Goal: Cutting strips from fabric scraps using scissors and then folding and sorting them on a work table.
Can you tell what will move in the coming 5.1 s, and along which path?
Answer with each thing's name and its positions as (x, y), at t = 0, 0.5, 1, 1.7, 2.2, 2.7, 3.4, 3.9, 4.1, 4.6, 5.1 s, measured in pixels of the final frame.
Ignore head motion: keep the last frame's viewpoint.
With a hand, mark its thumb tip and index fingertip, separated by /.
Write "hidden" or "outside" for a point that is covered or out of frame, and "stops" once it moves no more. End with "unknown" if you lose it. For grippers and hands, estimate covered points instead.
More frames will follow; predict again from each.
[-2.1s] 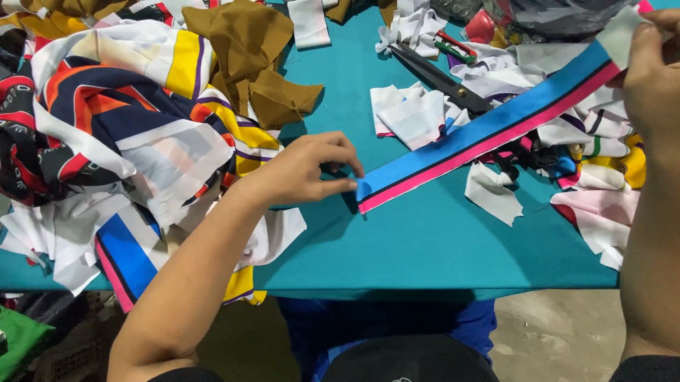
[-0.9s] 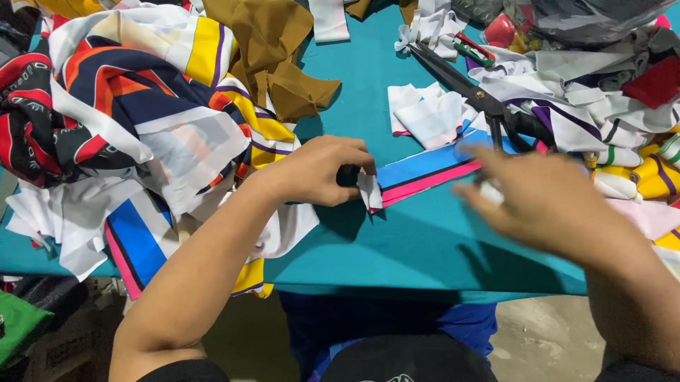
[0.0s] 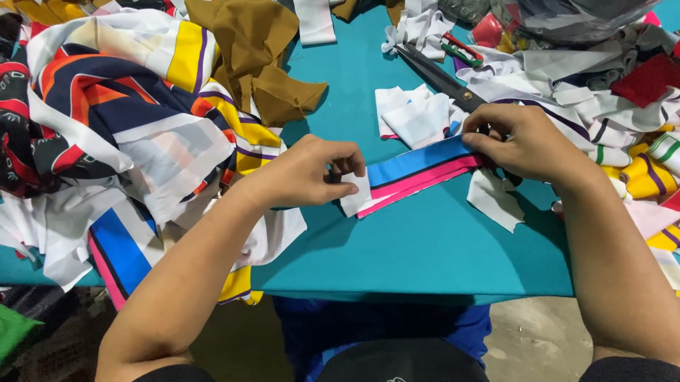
blue and pink fabric strip: (418, 173) (418, 172) (416, 173) (419, 168) (426, 164) (435, 159) (434, 159) (434, 158) (431, 161) (380, 193) (406, 186)
left hand: (358, 192)/(361, 180) (356, 195)/(362, 180) (351, 187)/(355, 177) (355, 201)/(360, 184) (383, 222)/(389, 177) (382, 221)/(368, 213) (385, 228)/(383, 214) (383, 229)/(382, 220) (379, 211)/(384, 207) (372, 198)/(376, 172) (369, 214)/(383, 201)
right hand: (467, 140)/(460, 135) (467, 138)/(469, 128) (463, 152)/(475, 152) (476, 129)/(473, 122) (475, 124)/(470, 116) (493, 118)/(479, 113) (489, 116)/(476, 110) (488, 111)/(479, 107) (480, 117)/(475, 100) (390, 214)/(381, 174) (495, 176)/(533, 163)

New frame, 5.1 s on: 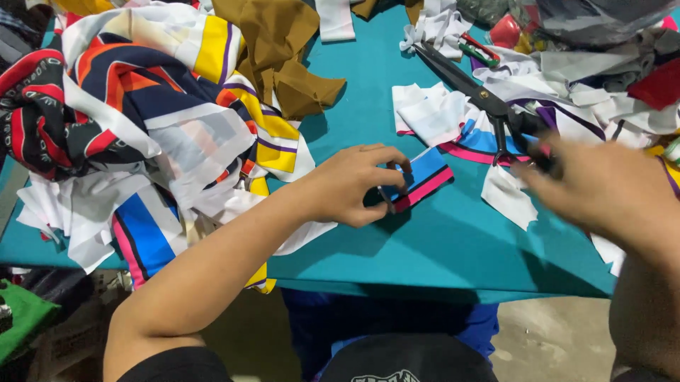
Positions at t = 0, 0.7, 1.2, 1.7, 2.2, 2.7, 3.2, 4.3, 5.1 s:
blue and pink fabric strip: (422, 178) (418, 179) (417, 179) (420, 179) (417, 185) (406, 186) (406, 191) (410, 175) (408, 184)
left hand: (385, 205)/(399, 193) (382, 194)/(396, 194) (394, 201)/(397, 190) (395, 184)/(402, 192) (402, 193)/(408, 189) (380, 169)/(414, 158) (403, 177)/(416, 147) (407, 182)/(415, 170) (406, 191)/(407, 170)
right hand: (511, 171)/(548, 160) (513, 135)/(487, 114) (445, 152)/(457, 164) (434, 158)/(429, 153) (424, 165)/(423, 153) (407, 198)/(404, 183) (411, 187)/(410, 172) (416, 184)/(408, 166) (411, 198)/(400, 171)

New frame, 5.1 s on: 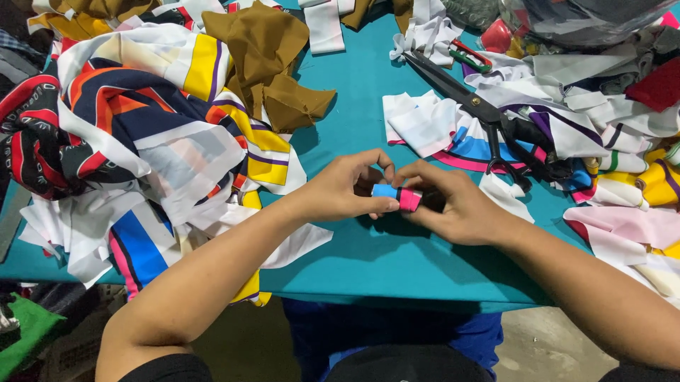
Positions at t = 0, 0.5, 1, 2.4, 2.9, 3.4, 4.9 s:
blue and pink fabric strip: (395, 196) (398, 176) (422, 183) (576, 45) hidden hidden hidden
left hand: (393, 203)/(393, 182) (392, 189)/(400, 174) (398, 192)/(402, 176) (473, 163)/(468, 162) (466, 163)/(466, 160) (470, 160)/(466, 161) (456, 142)/(466, 129)
right hand: (399, 210)/(387, 183) (403, 191)/(400, 169) (411, 190)/(415, 178) (563, 62)/(566, 63) unknown

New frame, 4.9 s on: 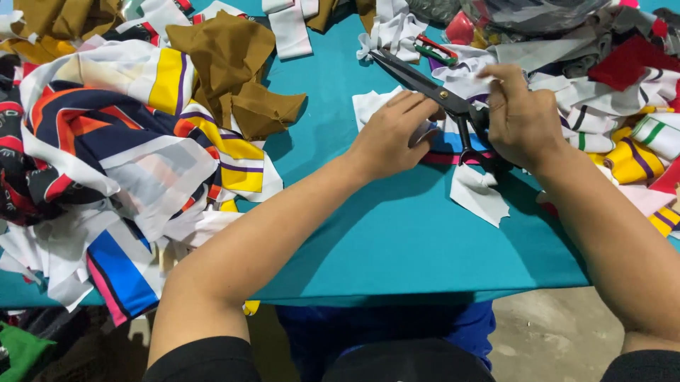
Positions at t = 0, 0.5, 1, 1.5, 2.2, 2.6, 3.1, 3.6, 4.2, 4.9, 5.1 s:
large black scissors: (454, 103) (458, 104) (486, 69) (494, 68) (494, 68) (494, 68) (494, 68) (494, 68) (490, 72) (496, 68) (507, 68)
white, blue and pink fabric piece: (446, 141) (443, 140) (453, 112) (457, 108) (432, 101) (460, 101) (423, 84) (419, 131) (444, 97) (401, 131) (401, 129)
small white fabric scrap: (478, 194) (478, 194) (514, 168) (520, 176) (520, 176) (520, 176) (520, 176) (520, 176) (520, 176) (520, 176) hidden
left hand: (427, 135)/(434, 121) (426, 133)/(427, 128) (425, 104)/(423, 95) (442, 128)/(431, 96) (376, 71)/(361, 30) (395, 104)/(402, 99) (341, 47)/(341, 48) (408, 109)/(420, 81) (421, 105)/(412, 122) (401, 87)/(404, 100) (392, 69)/(376, 94)
right hand: (492, 89)/(482, 75) (453, 131)/(478, 99) (500, 78)/(513, 39) (477, 105)/(468, 102) (479, 99)/(474, 88) (525, 86)/(504, 87) (490, 83)/(495, 86) (431, 142)/(423, 144) (491, 102)/(513, 65) (493, 78)/(507, 52) (417, 186)/(418, 133)

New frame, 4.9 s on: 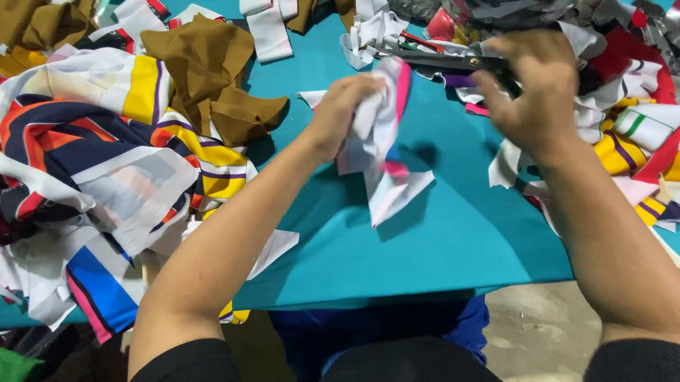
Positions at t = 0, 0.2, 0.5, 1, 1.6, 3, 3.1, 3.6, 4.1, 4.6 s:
white, blue and pink fabric piece: (380, 133) (380, 129) (408, 102) (432, 113) (416, 176) (370, 140) (376, 139) (429, 159) (401, 133) (422, 140)
left hand: (381, 86)/(385, 99) (371, 68)/(356, 94) (351, 65)/(350, 56) (416, 113)/(423, 150) (423, 120)/(426, 107) (273, 41)/(267, 29) (280, 44)/(273, 25) (396, 130)/(407, 119) (368, 73)/(358, 83) (429, 144)/(397, 146)
right hand: (474, 73)/(487, 46) (402, 186)/(401, 132) (459, 107)/(459, 107) (462, 129)/(461, 134) (426, 126)/(441, 112) (418, 192)/(408, 131) (429, 177)/(419, 164) (423, 139)/(441, 86) (431, 179)/(421, 184) (433, 108)/(438, 83)

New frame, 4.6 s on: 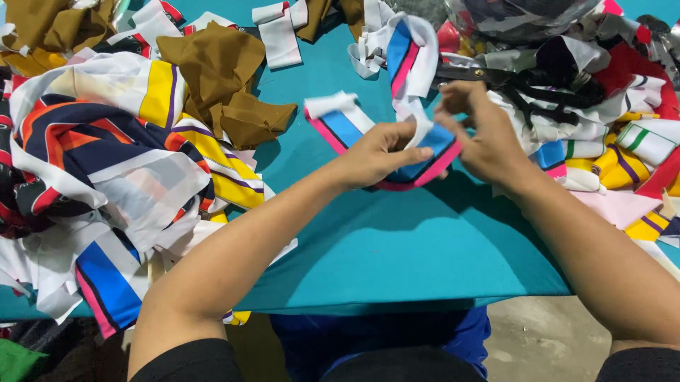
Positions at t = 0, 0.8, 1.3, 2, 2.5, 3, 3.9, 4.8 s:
white, blue and pink fabric piece: (425, 149) (402, 133) (395, 202) (422, 131) (405, 136) (406, 131) (410, 129) (398, 113)
left hand: (431, 152)/(400, 153) (416, 113)/(383, 31) (374, 97)/(378, 66) (397, 110)/(398, 140) (374, 81)/(370, 85) (402, 119)/(391, 152) (395, 98)/(400, 123) (360, 72)/(358, 97)
right hand: (436, 118)/(441, 94) (414, 179)/(405, 167) (426, 220)/(401, 215) (433, 163)/(415, 95) (432, 162)/(424, 104) (411, 162)/(401, 139) (439, 150)/(431, 152) (446, 159)/(429, 165)

